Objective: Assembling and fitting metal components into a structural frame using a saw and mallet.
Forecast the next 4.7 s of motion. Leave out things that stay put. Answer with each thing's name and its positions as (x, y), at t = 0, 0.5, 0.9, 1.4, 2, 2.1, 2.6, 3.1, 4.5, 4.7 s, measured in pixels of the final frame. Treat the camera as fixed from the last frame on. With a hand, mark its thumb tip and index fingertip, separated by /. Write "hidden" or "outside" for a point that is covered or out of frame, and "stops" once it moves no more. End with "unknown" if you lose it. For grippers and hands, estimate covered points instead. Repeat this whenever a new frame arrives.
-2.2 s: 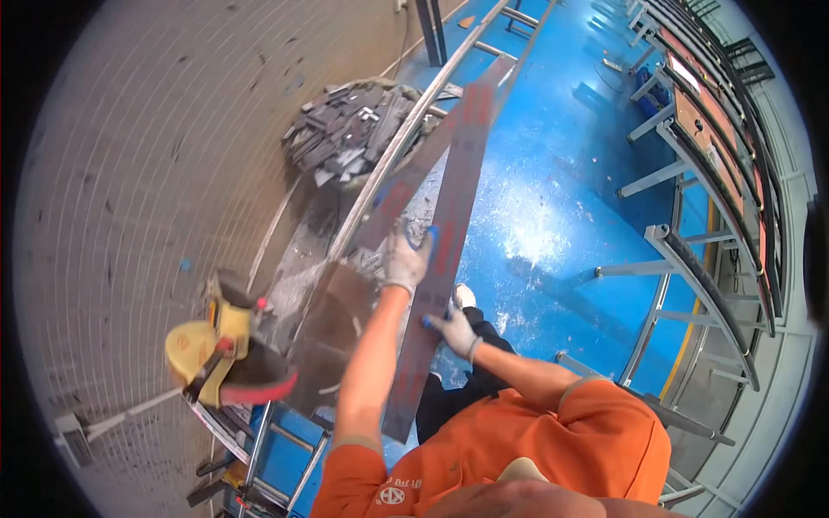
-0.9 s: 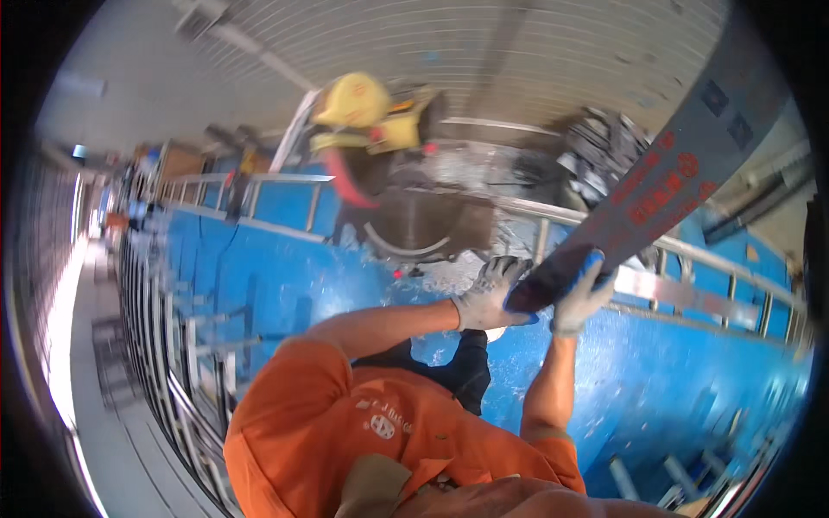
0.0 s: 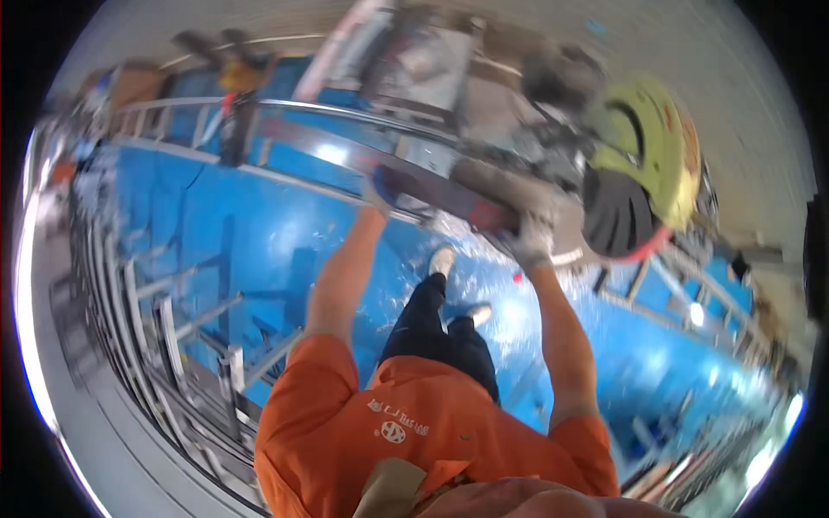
grey metal strip with red print: (402, 179) (415, 161) (426, 156) (428, 152) (431, 151) (430, 152) (429, 149) (426, 148) (431, 149) (418, 145)
grey metal strip with red print: (402, 179) (417, 160) (427, 156) (430, 153) (432, 153) (432, 154) (431, 151) (428, 150) (435, 152) (421, 147)
yellow mitre saw head: (641, 162) (641, 162) (647, 181) (611, 223) (592, 228) (592, 227) (594, 226) (601, 221) (587, 226) (616, 222)
left hand: (368, 160)/(371, 163) (495, 230)/(510, 213) (505, 206)/(519, 195) (497, 200)/(509, 189) (498, 196)/(509, 185) (499, 197)/(510, 186) (502, 198)/(509, 189) (498, 194)/(505, 186) (497, 190)/(506, 183) (490, 194)/(502, 183)
right hand: (498, 233)/(522, 214) (706, 253)/(722, 224) (709, 238)/(707, 235) (614, 318)/(622, 304) (576, 305)/(591, 292) (575, 304)/(589, 292) (576, 300)/(590, 289) (594, 308)/(608, 294) (575, 296)/(587, 286) (626, 304)/(631, 299)

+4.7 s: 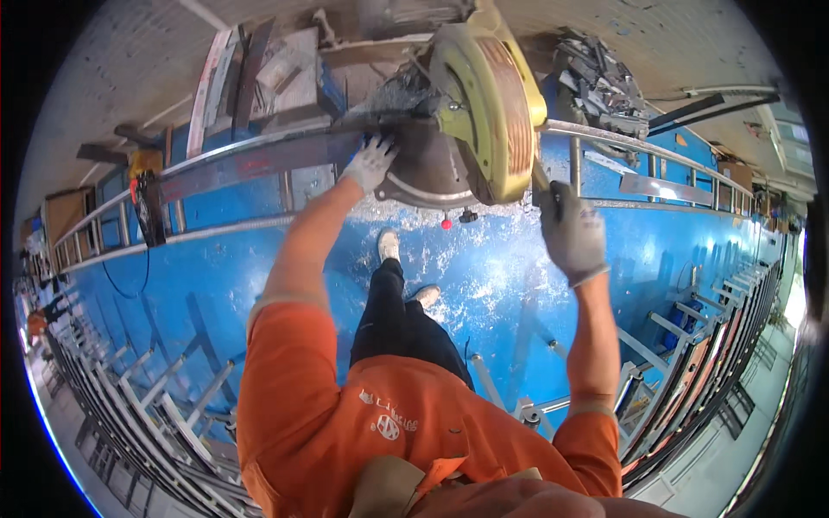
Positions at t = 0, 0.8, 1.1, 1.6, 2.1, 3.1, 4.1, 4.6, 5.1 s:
grey metal strip with red print: (298, 150) (343, 217) (421, 248) (629, 202) (662, 177) (708, 287) (650, 457) (633, 479) (619, 482)
grey metal strip with red print: (298, 150) (344, 217) (427, 249) (630, 203) (662, 176) (707, 285) (652, 463) (633, 483) (620, 485)
yellow mitre saw head: (490, 114) (471, 36) (474, 38) (474, 38) hidden hidden hidden hidden hidden
left hand: (384, 160)/(392, 145) (310, 244)/(309, 201) (401, 284)/(392, 244) (608, 223)/(607, 187) (659, 190)/(655, 176) (699, 291)/(710, 274) (647, 456)/(655, 453) (629, 480)/(636, 475) (616, 484)/(621, 480)
right hand: (555, 194)/(559, 187) (484, 10)/(493, 26) (615, 122)/(611, 115) (601, 333)/(597, 330) (637, 340)/(631, 339) (616, 381)/(613, 376) (569, 464)/(568, 460) (561, 505)/(559, 504) (589, 514)/(589, 514)

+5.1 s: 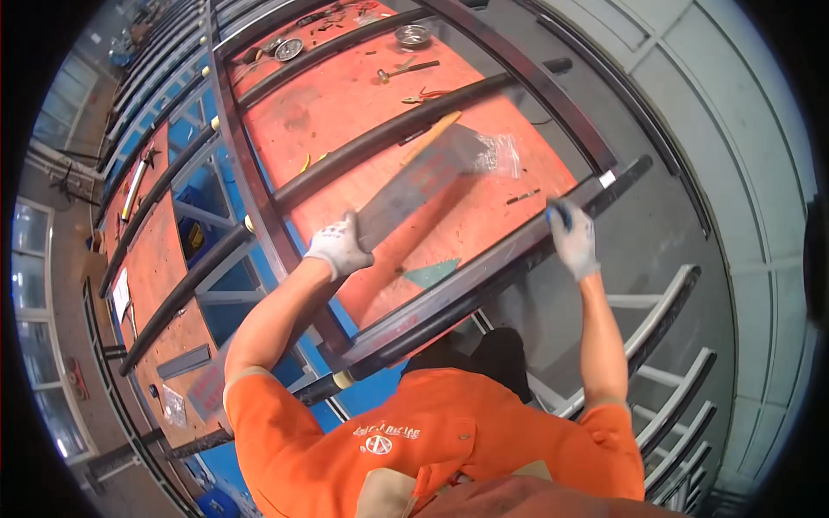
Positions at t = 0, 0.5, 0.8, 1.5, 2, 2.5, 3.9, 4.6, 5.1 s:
grey metal strip with red print: (356, 233) (401, 160) (405, 141) (433, 187) (423, 188) (499, 224) (441, 182) (502, 194) (510, 245)
grey metal strip with red print: (356, 233) (388, 179) (390, 163) (416, 216) (432, 189) stops
small mallet with yellow face: (405, 70) (405, 70) (401, 73) (453, 56) (524, 110) (494, 176) (519, 163) (500, 173) (503, 202)
left hand: (364, 255)/(349, 222) (412, 159)/(421, 142) (432, 145)/(439, 134) (475, 170)/(474, 166) (494, 176)/(490, 160) (489, 231)/(481, 223) (413, 187)/(419, 160) (473, 221)/(473, 190) (489, 254)/(474, 251)
right hand: (553, 215)/(552, 202) (441, 89)/(441, 76) (419, 82)/(420, 65) (473, 81)/(474, 86) (533, 157)/(531, 136) (530, 214)/(525, 206) (525, 201)/(525, 197) (533, 202)/(524, 190) (529, 232)/(527, 227)

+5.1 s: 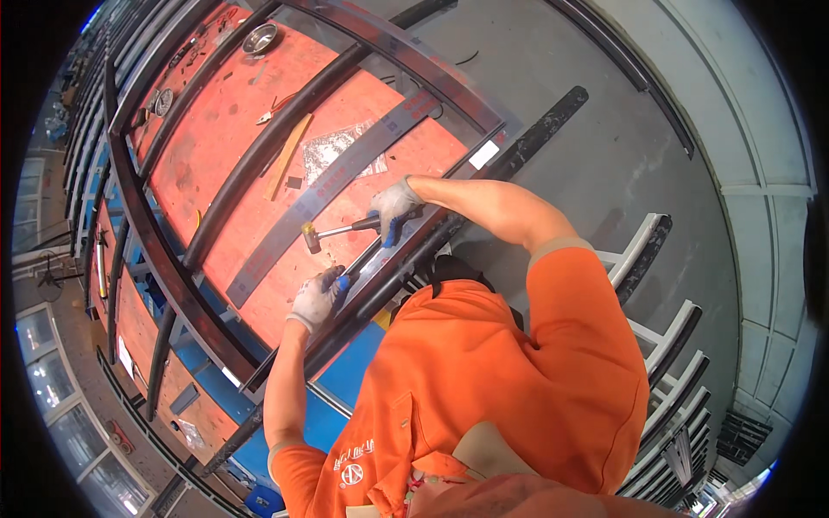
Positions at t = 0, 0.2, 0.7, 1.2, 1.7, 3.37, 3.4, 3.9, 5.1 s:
grey metal strip with red print: (372, 263) (376, 262) (379, 266) (372, 267) (373, 255) (399, 264) (400, 261) (393, 262) (384, 270)
small mallet with yellow face: (338, 231) (345, 234) (346, 234) (369, 217) (285, 334) (336, 243) (364, 224) (497, 176) (269, 360)
left hand: (346, 282)/(340, 275) (350, 283)/(348, 279) (346, 282)/(347, 279) (342, 314)/(316, 306) (352, 297)/(344, 290) (344, 322)/(329, 314) (343, 323)/(320, 312) (339, 328)/(314, 314) (341, 305)/(332, 298)
right hand: (389, 244)/(391, 235) (392, 248)/(395, 238) (391, 247)/(397, 235) (406, 226)/(403, 223) (302, 321)/(298, 311) (374, 269)/(379, 267) (397, 256)/(403, 256) (510, 212)/(517, 216) (268, 338)/(283, 342)

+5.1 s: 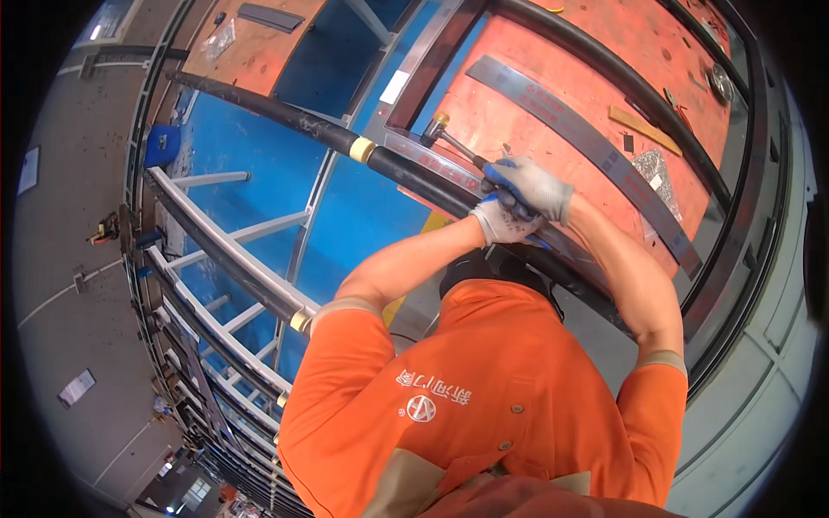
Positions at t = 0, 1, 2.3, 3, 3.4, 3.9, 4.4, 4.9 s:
small mallet with yellow face: (461, 149) (690, 327) (473, 141) (483, 131) (660, 259) (670, 288) (668, 288) (671, 297)
left hand: (534, 222)/(540, 211) (514, 234)/(517, 199) (375, 132)/(371, 124) (373, 130)/(370, 120) (549, 252)/(576, 218) (552, 254)/(579, 238) (552, 254)/(578, 237) (578, 145)/(589, 122)
right hand: (503, 150)/(497, 169) (697, 341)/(695, 354) (483, 148)/(465, 153) (500, 147)/(490, 156) (651, 254)/(649, 249) (665, 284)/(666, 282) (665, 287)/(666, 284) (653, 301)/(648, 297)

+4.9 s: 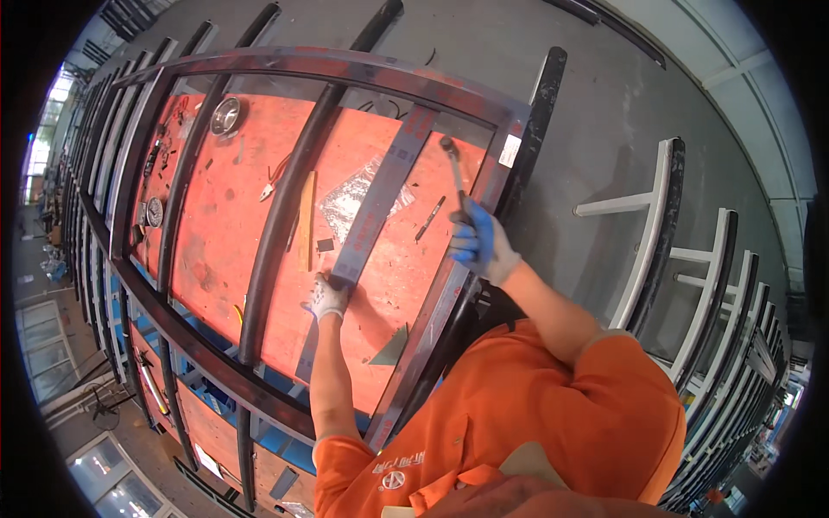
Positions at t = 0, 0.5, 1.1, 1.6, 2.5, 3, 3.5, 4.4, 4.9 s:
grey metal strip with red print: (363, 240) (332, 256) (276, 337) (379, 85) outside (293, 2) (221, 25) (133, 67) (114, 99)
small mallet with yellow face: (457, 175) (540, 161) (612, 58) (603, 35) outside outside outside outside (141, 44)
left hand: (347, 283)/(323, 273) (319, 299)/(310, 305) (336, 421)/(338, 443) (409, 65)/(396, 73) outside outside outside/(239, 5) (120, 64)/(127, 65) (101, 98)/(108, 99)
right hand: (468, 201)/(463, 219) (549, 179)/(536, 197) (618, 76)/(612, 85) (605, 47)/(611, 55) outside outside outside outside (146, 39)/(148, 38)

